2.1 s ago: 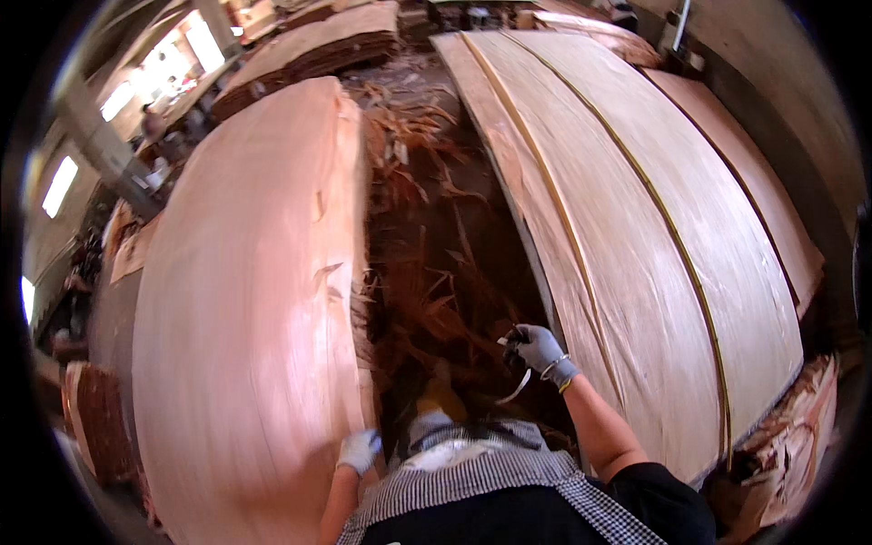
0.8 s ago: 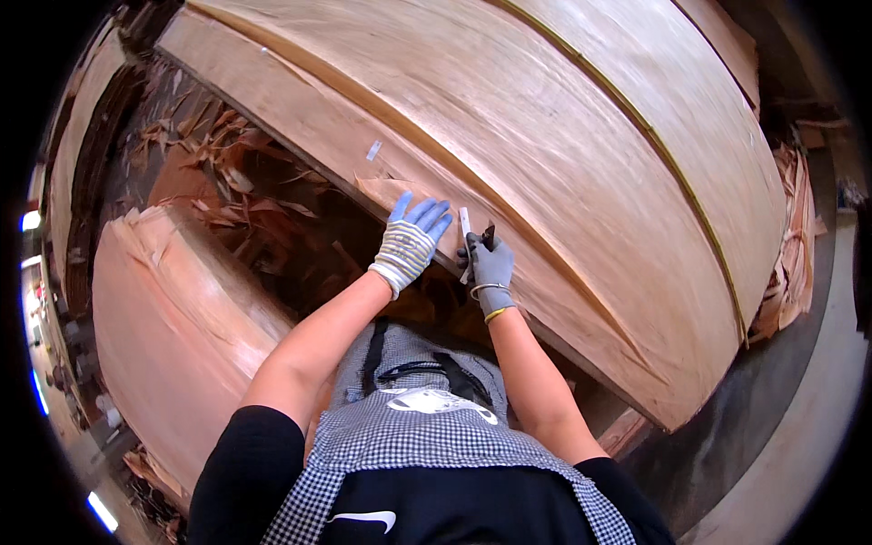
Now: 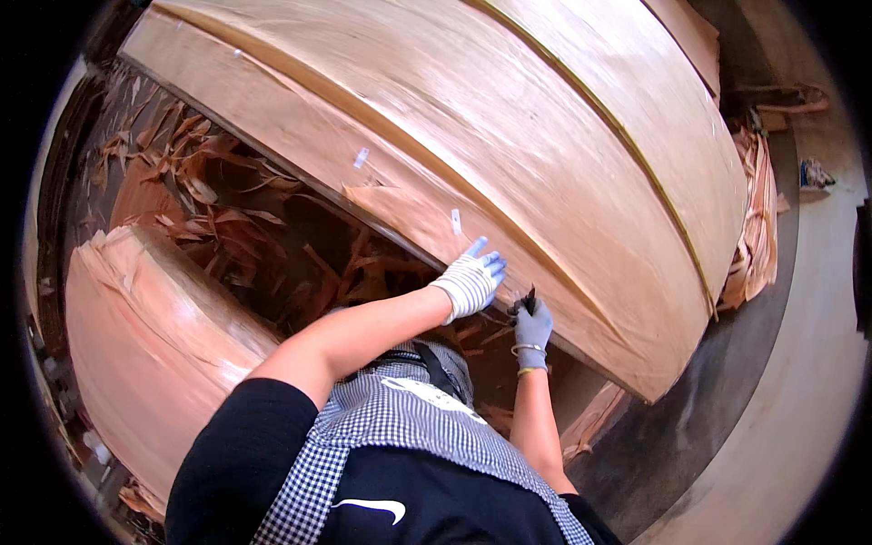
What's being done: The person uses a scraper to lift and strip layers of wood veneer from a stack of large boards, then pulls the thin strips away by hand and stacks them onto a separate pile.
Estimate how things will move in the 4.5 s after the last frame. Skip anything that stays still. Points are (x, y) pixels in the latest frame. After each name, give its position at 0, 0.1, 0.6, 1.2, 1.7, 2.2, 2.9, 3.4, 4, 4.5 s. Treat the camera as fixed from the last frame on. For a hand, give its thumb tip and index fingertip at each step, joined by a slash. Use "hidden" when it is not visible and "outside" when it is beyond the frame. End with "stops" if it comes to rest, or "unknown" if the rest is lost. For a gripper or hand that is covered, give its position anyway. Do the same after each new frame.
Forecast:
dark scraper knife: (529, 300) (521, 295) (452, 235) (450, 226) (448, 224) (453, 224) (451, 224) (454, 224) (444, 228) (392, 193)
white tape strip: (501, 324) (507, 290) (478, 280) (439, 267) (433, 266) (433, 266) (433, 266) (430, 265) (430, 262) hidden
small veneer patch: (406, 214) (406, 214) (406, 214) (392, 207) (387, 209) (396, 208) (387, 210) (384, 207) (392, 211) hidden
left hand: (488, 284)/(497, 262) (449, 239)/(450, 210) (346, 229)/(348, 203) (358, 228)/(364, 199) (343, 198)/(349, 191) (364, 226)/(359, 202) (348, 224)/(352, 200) (338, 199)/(339, 192) (385, 245)/(388, 218) (367, 223)/(369, 191)
right hand: (513, 301)/(517, 299) (504, 299)/(506, 292) (442, 244)/(442, 239) (439, 235)/(438, 234) (437, 230)/(435, 231) (438, 230)/(437, 231) (434, 227)/(435, 235) (435, 228)/(436, 235) (437, 234)/(435, 232) (386, 206)/(393, 204)

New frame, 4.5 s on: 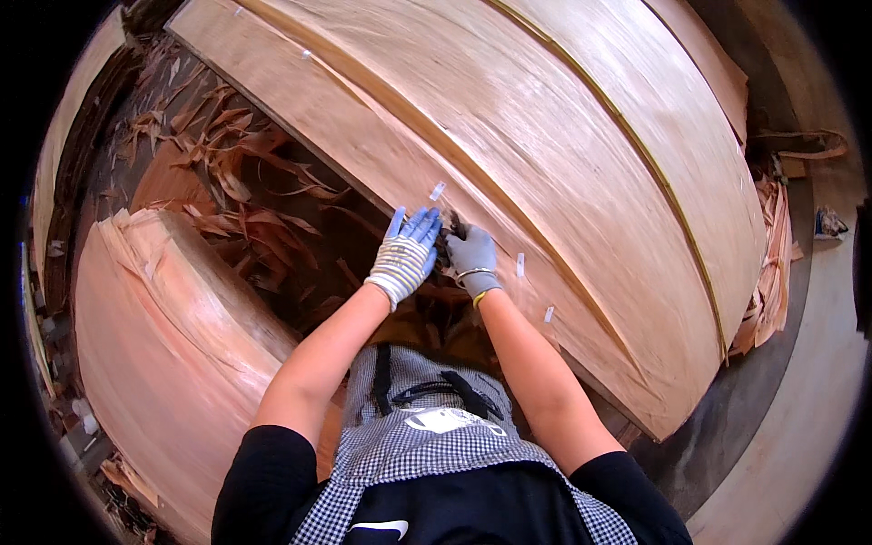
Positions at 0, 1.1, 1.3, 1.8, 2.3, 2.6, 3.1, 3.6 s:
dark scraper knife: (454, 225) (557, 461) (554, 476) (586, 501) (654, 462) (684, 440) (721, 407) (754, 317)
white tape strip: hidden (530, 435) (546, 457) (581, 490) (602, 506) (647, 487) (719, 404) (746, 326)
left hand: (430, 252)/(436, 221) (496, 327)/(517, 315) (560, 389)/(579, 386) (621, 419)/(629, 420) (685, 397)/(693, 392) (694, 360)/(703, 345) (687, 370)/(695, 354) (683, 379)/(689, 362)
right hand: (447, 237)/(453, 235) (550, 455)/(548, 454) (549, 469)/(548, 469) (589, 498)/(587, 494) (606, 506)/(603, 508) (651, 481)/(649, 483) (719, 404)/(719, 405) (752, 316)/(749, 317)

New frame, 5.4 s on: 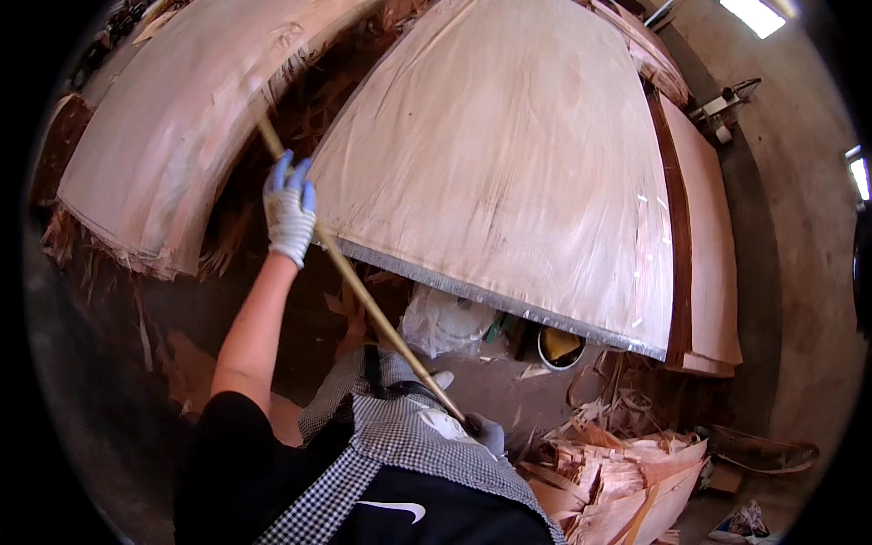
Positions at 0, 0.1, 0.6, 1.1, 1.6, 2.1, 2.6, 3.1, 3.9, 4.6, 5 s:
dark scraper knife: hidden hidden hidden hidden hidden hidden (613, 330) (682, 367) (734, 376) (763, 369) (758, 356)
large thin veneer sheet: (504, 150) (504, 150) (531, 144) (544, 138) (532, 130) (541, 129) (577, 173) (616, 200) (670, 246) (702, 268) (701, 257)
long bamboo pole: (327, 245) (264, 264) (326, 183) (483, 312) (552, 331) (481, 285) (563, 278) (651, 335) hidden hidden hidden
long narrow veneer strip: hidden hidden hidden hidden hidden hidden hidden hidden (692, 286) (705, 308) (707, 310)
left hand: (309, 183)/(309, 164) (291, 193)/(285, 179) (426, 206)/(424, 196) (340, 171)/(363, 166) (367, 234)/(368, 240) (366, 227)/(366, 235) (454, 231)/(451, 238) (618, 284)/(610, 288) (695, 343)/(685, 345) (664, 347)/(660, 353) (673, 340)/(668, 340)
right hand: (459, 429)/(463, 419) (449, 437)/(453, 427) (449, 437)/(454, 430) (486, 452)/(485, 452) (550, 439)/(549, 435) (484, 294)/(484, 306) (620, 304)/(608, 308) (692, 344)/(684, 348) (733, 371)/(731, 372) (761, 366)/(760, 368) (756, 355)/(756, 356)

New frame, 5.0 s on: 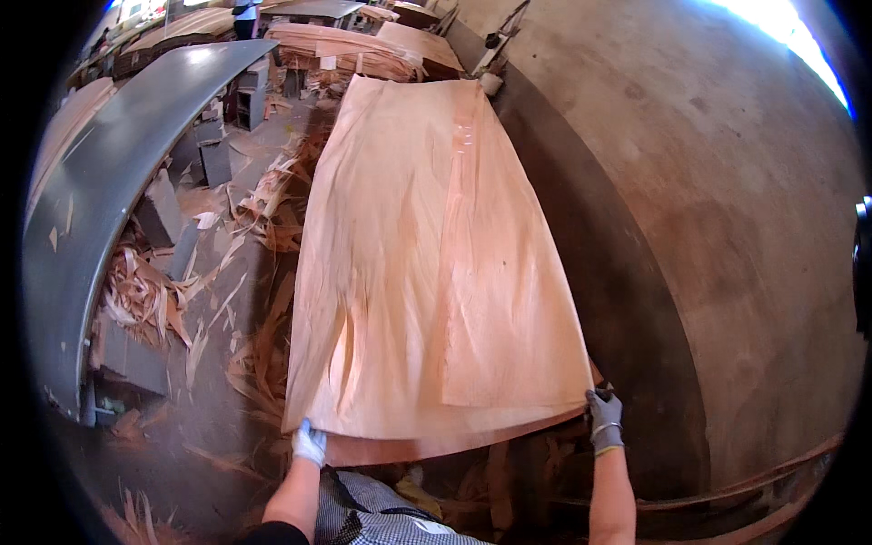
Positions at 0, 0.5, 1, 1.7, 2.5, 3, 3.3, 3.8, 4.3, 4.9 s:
dark scraper knife: (599, 395) (563, 411) (544, 435) (554, 397) (555, 412) (545, 421) (545, 420) (532, 426) (517, 432) hidden
large thin veneer sheet: (429, 252) (424, 274) (409, 293) (409, 284) (391, 344) (409, 359) (413, 360) (416, 331) (430, 293) (471, 315)
long bamboo pole: hidden hidden hidden hidden hidden hidden hidden (524, 459) (514, 425) (547, 335)
long narrow veneer strip: (343, 352) (342, 362) (345, 370) hidden hidden hidden hidden hidden hidden hidden
left hand: (307, 420)/(311, 420) (294, 421)/(302, 415) (292, 441)/(293, 437) (300, 424)/(298, 422) (308, 436)/(308, 442) (295, 437)/(293, 441) (287, 439)/(288, 442) (395, 448)/(389, 442) (401, 442)/(397, 433) (393, 443)/(384, 434)
right hand: (591, 395)/(594, 397) (552, 407)/(556, 408) (534, 428)/(535, 429) (545, 392)/(547, 398) (552, 411)/(554, 406) (541, 419)/(543, 415) (536, 419)/(540, 414) (527, 499)/(532, 495) (510, 431)/(512, 434) (581, 437)/(584, 437)

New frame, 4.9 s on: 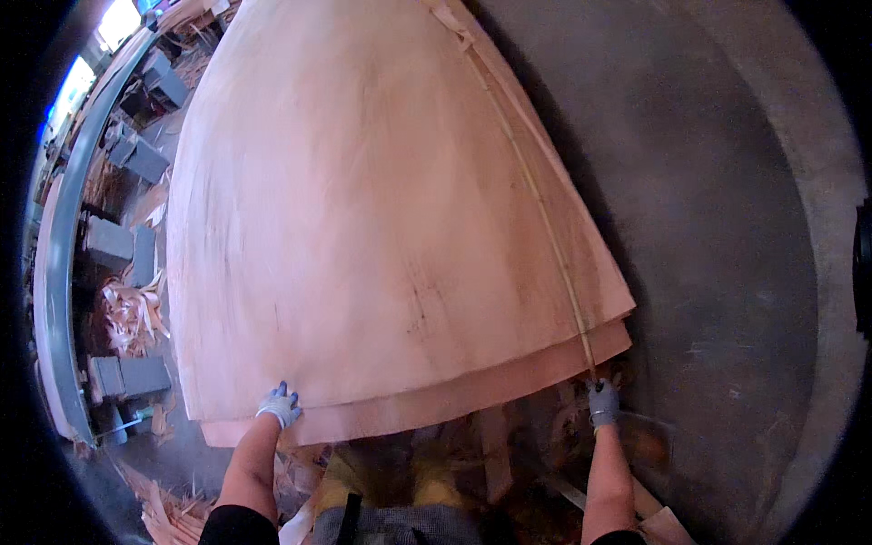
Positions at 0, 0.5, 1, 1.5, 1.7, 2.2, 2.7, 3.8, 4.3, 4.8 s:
large thin veneer sheet: (375, 204) (352, 160) stops
long bamboo pole: (538, 204) (535, 159) (472, 118) (384, 111) (382, 107) (412, 110) (334, 174) (330, 237) (328, 247) (268, 298)
left hand: (302, 407)/(298, 394) (301, 422)/(299, 413) (272, 402)/(273, 395) (272, 414)/(275, 412) (274, 413)/(277, 411) (276, 423)/(280, 418) (270, 426)/(274, 425) (271, 377)/(251, 364) (265, 388)/(259, 375) (261, 372)/(262, 372)
right hand: (599, 387)/(607, 385) (602, 452)/(611, 460) (582, 455)/(590, 465) (547, 522)/(569, 518) (545, 524)/(567, 519) (554, 473)/(559, 489) (465, 435)/(470, 443) (427, 478)/(433, 478) (416, 474)/(431, 470) (299, 415)/(304, 412)

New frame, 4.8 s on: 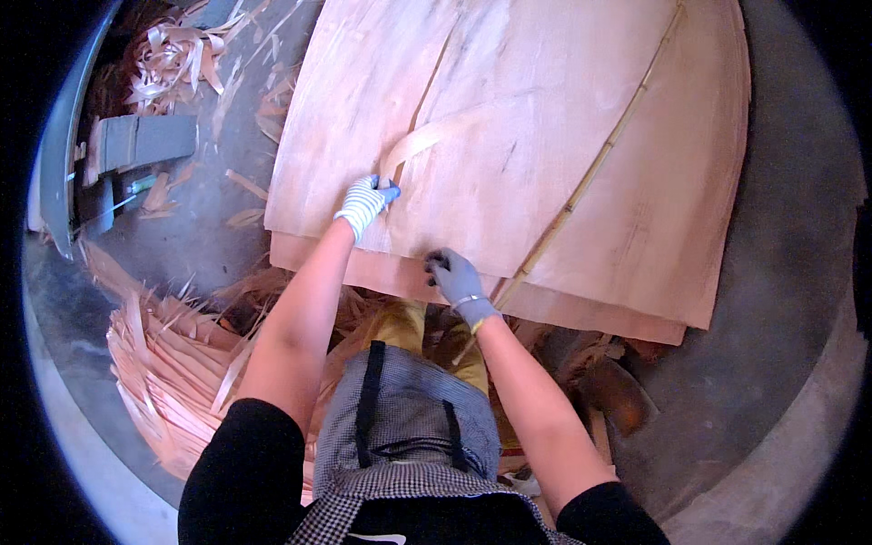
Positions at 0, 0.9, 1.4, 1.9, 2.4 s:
dark scraper knife: (436, 264) (401, 260) (375, 253) (404, 262) (401, 285)
long narrow veneer strip: (425, 136) (412, 110) (414, 79) (399, 82) (293, 126)
left hand: (398, 192)/(390, 190) (393, 183)/(384, 190) (385, 142)/(379, 149) (415, 174)/(400, 162) (264, 214)/(259, 205)
right hand: (433, 263)/(433, 260) (386, 240)/(379, 236) (369, 226)/(366, 220) (387, 243)/(379, 242) (398, 267)/(390, 268)

